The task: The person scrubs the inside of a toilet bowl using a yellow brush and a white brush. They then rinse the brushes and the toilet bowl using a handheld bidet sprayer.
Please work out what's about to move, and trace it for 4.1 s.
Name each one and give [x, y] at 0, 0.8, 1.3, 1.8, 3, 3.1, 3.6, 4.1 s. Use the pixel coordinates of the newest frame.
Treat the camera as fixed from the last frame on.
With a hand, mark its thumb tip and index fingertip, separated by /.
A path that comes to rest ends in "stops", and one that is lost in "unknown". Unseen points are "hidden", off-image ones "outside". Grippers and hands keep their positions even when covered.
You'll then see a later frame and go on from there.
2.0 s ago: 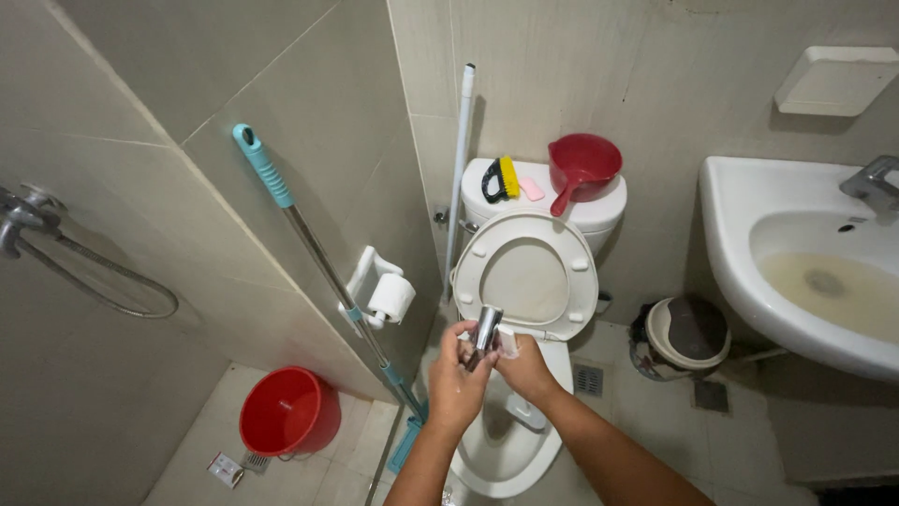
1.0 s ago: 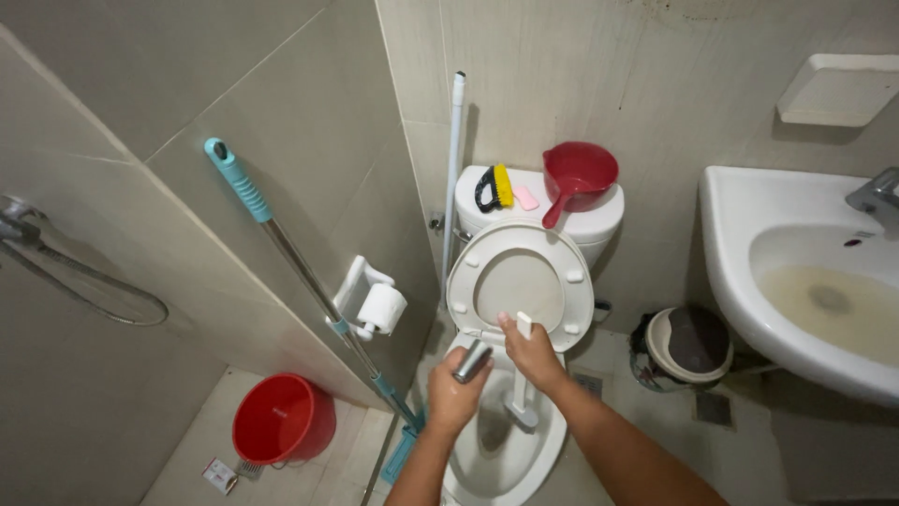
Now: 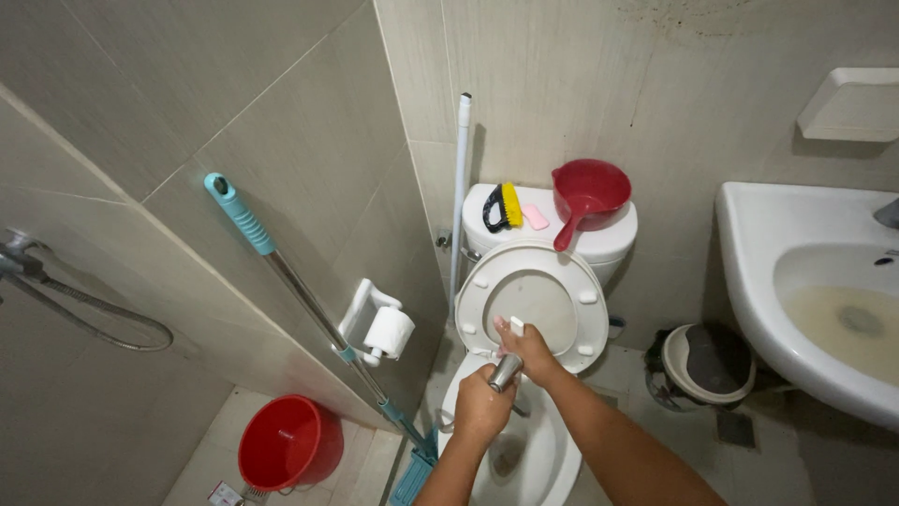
chrome handheld bidet sprayer: [504, 372] [493, 383] [494, 387] [499, 390] [512, 402] stops
white toilet brush with grey head: [517, 367] [508, 377] [506, 376] [517, 384] [533, 398] [534, 398] [537, 397] [538, 389]
left hand: [514, 380]/[505, 382] [500, 394]/[491, 394] [502, 398]/[491, 401] [504, 405]/[494, 403] [514, 419]/[506, 415] [513, 420]/[506, 416] [514, 416]/[507, 414] [519, 413]/[510, 413]
right hand: [496, 321]/[502, 345] [487, 333]/[497, 352] [482, 326]/[489, 353] [490, 334]/[504, 356] [508, 349]/[515, 371] [509, 350]/[517, 373] [511, 350]/[519, 374] [502, 375]/[513, 370]

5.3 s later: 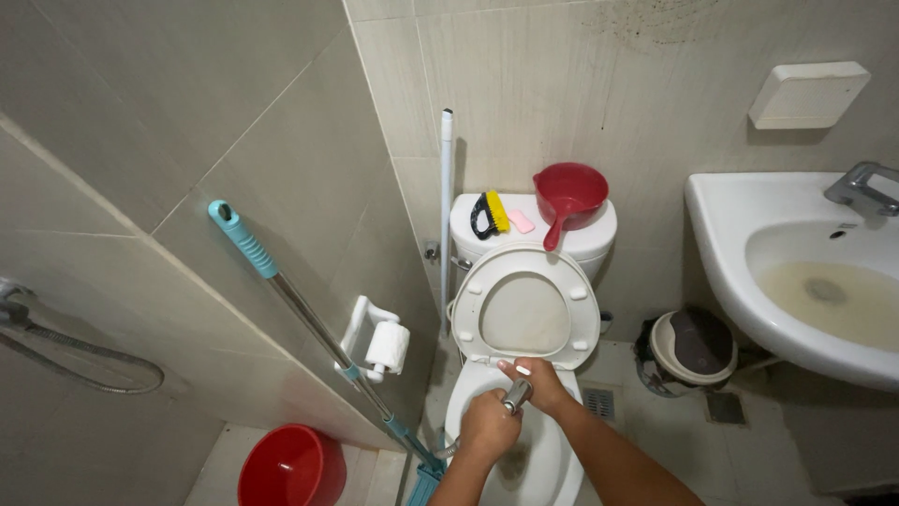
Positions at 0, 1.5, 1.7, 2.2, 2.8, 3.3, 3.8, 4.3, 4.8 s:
white toilet brush with grey head: [538, 381] [545, 377] [535, 373] [526, 383] [534, 387] [536, 387] [528, 384] [529, 395] [530, 401]
left hand: [519, 410]/[511, 410] [512, 412]/[504, 411] [509, 413]/[502, 411] [515, 418]/[507, 415] [519, 421]/[512, 419] [521, 410]/[513, 410] [514, 404]/[506, 405] [514, 413]/[505, 411] [510, 428]/[502, 425]
right hand: [500, 364]/[520, 385] [503, 370]/[519, 383] [507, 352]/[515, 371] [511, 335]/[515, 358] [524, 331]/[529, 355] [519, 329]/[527, 354] [511, 331]/[519, 356] [510, 337]/[517, 362] [516, 338]/[524, 363]

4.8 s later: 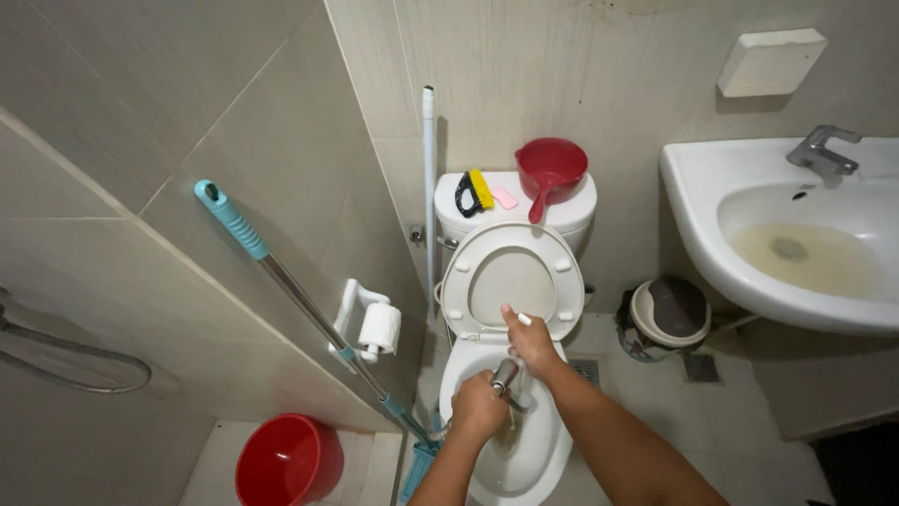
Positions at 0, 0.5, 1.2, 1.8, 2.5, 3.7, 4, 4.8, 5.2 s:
chrome handheld bidet sprayer: [503, 377] [503, 375] [497, 377] [479, 395] [459, 422] [500, 429] [506, 427] [513, 436] [516, 433]
white toilet brush with grey head: [521, 365] [520, 366] [523, 369] [525, 375] [537, 392] [583, 412] [585, 407] [577, 408] [579, 414]
left hand: [504, 391]/[496, 389] [505, 390]/[497, 387] [502, 390]/[491, 390] [493, 408]/[482, 410] [473, 434]/[463, 438] [507, 442]/[495, 444] [509, 443]/[504, 442] [513, 451]/[508, 451] [512, 449]/[510, 449]
right hand: [506, 307]/[514, 330] [500, 313]/[509, 338] [508, 317]/[507, 341] [526, 324]/[514, 347] [605, 346]/[588, 384] [700, 399]/[685, 425] [704, 400]/[688, 423] [701, 403]/[685, 426] [699, 404]/[683, 429]

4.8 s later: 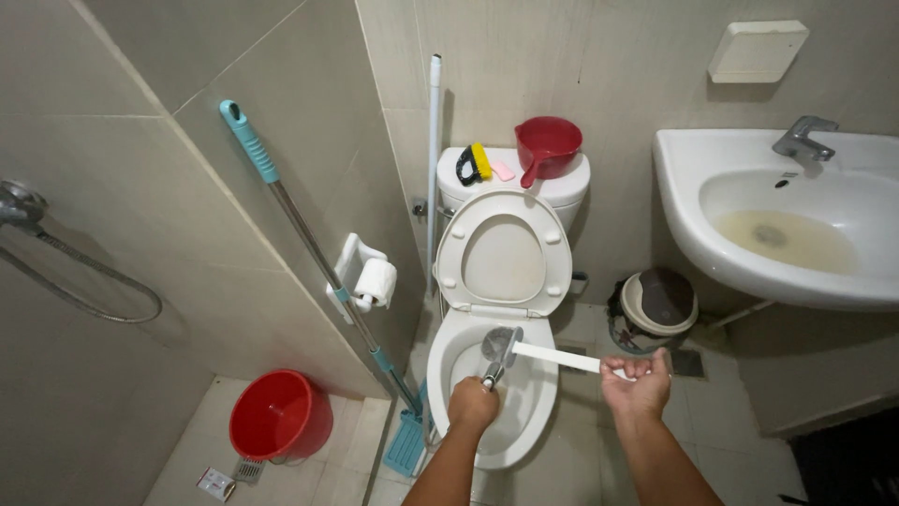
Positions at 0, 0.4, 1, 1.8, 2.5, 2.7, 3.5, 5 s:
white toilet brush with grey head: [552, 356] [553, 361] [553, 351] [565, 352] [532, 375] [524, 376] [523, 400] [541, 379]
left hand: [490, 389]/[486, 391] [489, 387]/[488, 389] [478, 395]/[479, 396] [482, 398]/[479, 398] [475, 393]/[471, 391] [474, 384]/[471, 381] [479, 379]/[476, 377] [485, 381]/[479, 376]
right hand: [665, 355]/[648, 372] [663, 356]/[646, 374] [669, 349]/[651, 368] [638, 314]/[634, 357] [524, 424]/[539, 424] [530, 455]/[539, 453] [547, 494]/[547, 491] [525, 419]/[535, 422]

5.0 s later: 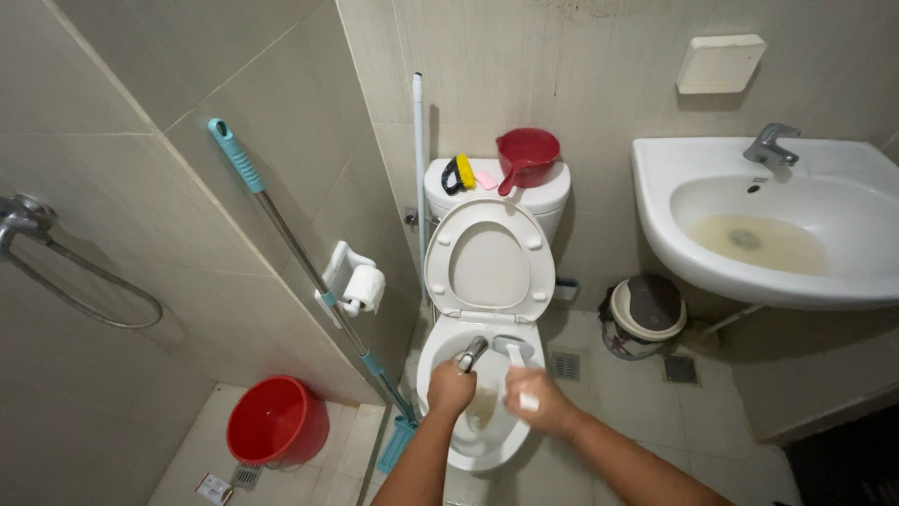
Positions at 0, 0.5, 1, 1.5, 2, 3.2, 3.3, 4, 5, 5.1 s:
chrome handheld bidet sprayer: [471, 354] [477, 350] [503, 328] [495, 307] [497, 272] [575, 255] [575, 257] [563, 288] [547, 299] [548, 299]
white toilet brush with grey head: [520, 368] [534, 341] [541, 317] [539, 302] [535, 273] [610, 240] [608, 238] [581, 263] stops
left hand: [470, 373]/[465, 369] [491, 363]/[481, 368] [517, 340]/[512, 342] [507, 315]/[499, 322] [509, 280]/[498, 289] [587, 261]/[576, 265] [585, 263]/[575, 267] [567, 293]/[566, 290] [552, 303]/[551, 297] [552, 305]/[551, 298]
right hand: [505, 406]/[514, 409] [522, 322]/[520, 335] [536, 297]/[524, 307] [539, 267]/[526, 276] [519, 244]/[505, 246] [609, 223]/[607, 226] [610, 224]/[608, 227] [586, 257]/[585, 257] [577, 271]/[585, 253] [578, 272]/[589, 254]

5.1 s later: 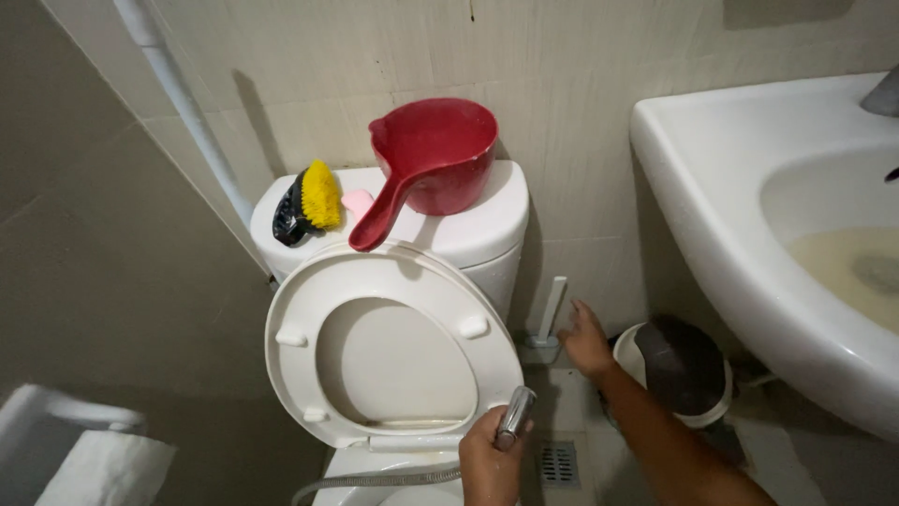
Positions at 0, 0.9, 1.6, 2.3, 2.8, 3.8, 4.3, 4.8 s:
chrome handheld bidet sprayer: [514, 419] outside outside hidden outside outside outside outside
left hand: [523, 431]/[520, 416] outside unknown
right hand: [560, 332]/[574, 299] outside outside unknown

